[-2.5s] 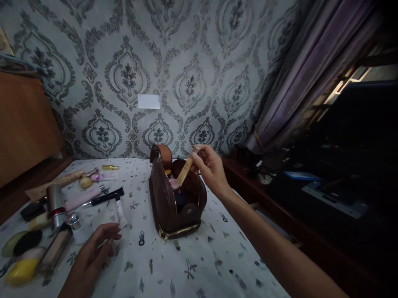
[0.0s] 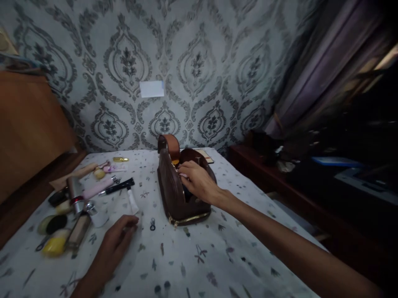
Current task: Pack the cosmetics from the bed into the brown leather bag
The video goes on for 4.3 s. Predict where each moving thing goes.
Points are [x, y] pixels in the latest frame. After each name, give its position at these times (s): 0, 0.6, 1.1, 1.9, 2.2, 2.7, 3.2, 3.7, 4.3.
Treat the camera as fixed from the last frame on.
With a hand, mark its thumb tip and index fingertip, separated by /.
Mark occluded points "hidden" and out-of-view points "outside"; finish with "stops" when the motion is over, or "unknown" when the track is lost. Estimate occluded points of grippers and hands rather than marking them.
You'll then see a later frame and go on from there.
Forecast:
black tube with silver cap: [118, 187] [118, 187] [118, 187] [115, 190] [117, 189] [128, 202] [133, 214] [132, 211] [184, 194]
left hand: [134, 227]/[137, 224] [127, 227]/[134, 227] [127, 227]/[136, 225] [126, 228]/[135, 225] [129, 227]/[135, 228] [118, 216]/[121, 212] [110, 214]/[111, 211] [111, 215]/[112, 205] [155, 203]/[159, 199]
right hand: [180, 176]/[177, 179] [133, 202]/[123, 201] [123, 189]/[119, 183] [119, 193]/[118, 190] [117, 191]/[117, 189] [131, 203]/[132, 199] [142, 213]/[143, 217] [138, 215]/[142, 211] [207, 203]/[205, 194]

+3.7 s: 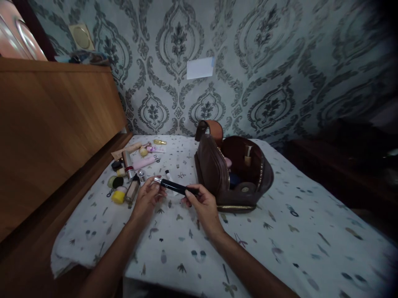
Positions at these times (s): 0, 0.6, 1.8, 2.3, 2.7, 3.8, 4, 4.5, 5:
black tube with silver cap: [175, 186] [236, 179] [230, 146] hidden hidden hidden hidden hidden hidden
left hand: [162, 183]/[160, 177] [205, 181]/[207, 179] [224, 162]/[227, 159] [224, 161]/[229, 158] [224, 162]/[230, 158] [219, 166]/[228, 158] stops
right hand: [185, 189]/[187, 187] [281, 190]/[279, 180] [259, 146]/[252, 141] [226, 156]/[218, 156] [229, 160]/[219, 159] [226, 147]/[220, 146] [224, 146]/[220, 149] [229, 154]/[220, 150] [226, 164]/[221, 160]

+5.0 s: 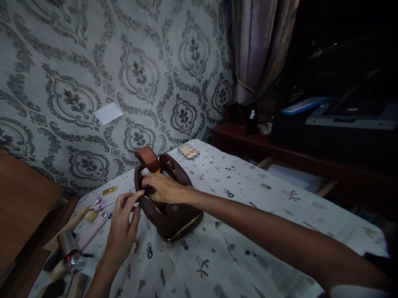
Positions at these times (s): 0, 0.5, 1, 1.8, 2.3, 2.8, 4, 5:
black tube with silver cap: hidden hidden hidden hidden [150, 173] [147, 178] stops
right hand: [150, 195]/[145, 193] [148, 193]/[146, 192] [146, 175]/[140, 171] [144, 186]/[141, 184] [149, 152]/[150, 162] [145, 181]/[146, 182] [142, 185]/[143, 187] [142, 183]/[137, 181]

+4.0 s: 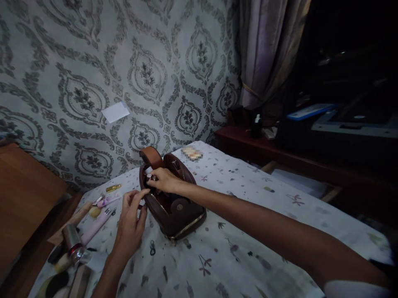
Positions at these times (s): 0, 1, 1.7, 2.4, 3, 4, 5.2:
small white tube with black cap: hidden hidden hidden [124, 231] [124, 231] [117, 233] [119, 225]
left hand: [144, 204]/[149, 191] [144, 203]/[151, 187] [144, 205]/[148, 186] [141, 241]/[146, 228] [141, 251]/[150, 247] [119, 260]/[126, 260] [119, 262]/[126, 261]
right hand: [148, 183]/[149, 185] [148, 181]/[143, 179] [151, 181]/[145, 173] [177, 163]/[173, 162] [156, 199]/[143, 195] [115, 235]/[119, 226] [112, 242]/[119, 221]

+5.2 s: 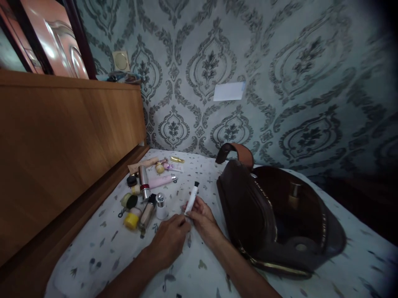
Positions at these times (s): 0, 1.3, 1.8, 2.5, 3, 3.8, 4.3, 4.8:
small white tube with black cap: [192, 199] [188, 205] [190, 204] [237, 206] [240, 220] [321, 193] [309, 203] [303, 209]
left hand: [182, 229]/[188, 234] [182, 228]/[188, 233] [181, 229]/[187, 234] [189, 234]/[194, 235] [239, 236]/[234, 243] [229, 242]/[227, 249] [232, 247]/[229, 255] [236, 253]/[231, 259]
right hand: [187, 210]/[190, 194] [189, 203]/[190, 194] [188, 204]/[190, 202] [242, 205]/[234, 188] [275, 217]/[261, 217] [335, 181]/[330, 176] [310, 192]/[299, 183] [302, 198]/[294, 187]

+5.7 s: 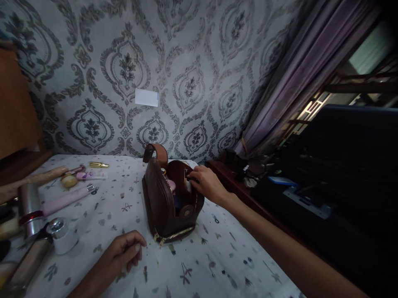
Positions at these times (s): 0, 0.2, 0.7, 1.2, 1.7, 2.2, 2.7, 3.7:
small gold tube: [99, 165] [99, 165] [99, 165] [99, 165] [99, 165] [99, 165] [99, 165] [89, 174]
left hand: [142, 241]/[144, 249] [144, 242]/[144, 249] [142, 241]/[144, 249] [145, 241]/[145, 248] [124, 217]/[125, 215] [118, 214]/[112, 209] [125, 219]/[118, 210] [122, 229]/[123, 217]
right hand: [190, 180]/[188, 179] [191, 180]/[187, 179] [193, 178]/[186, 173] [184, 202]/[175, 199] [127, 217]/[123, 208] [111, 184]/[109, 182] unknown

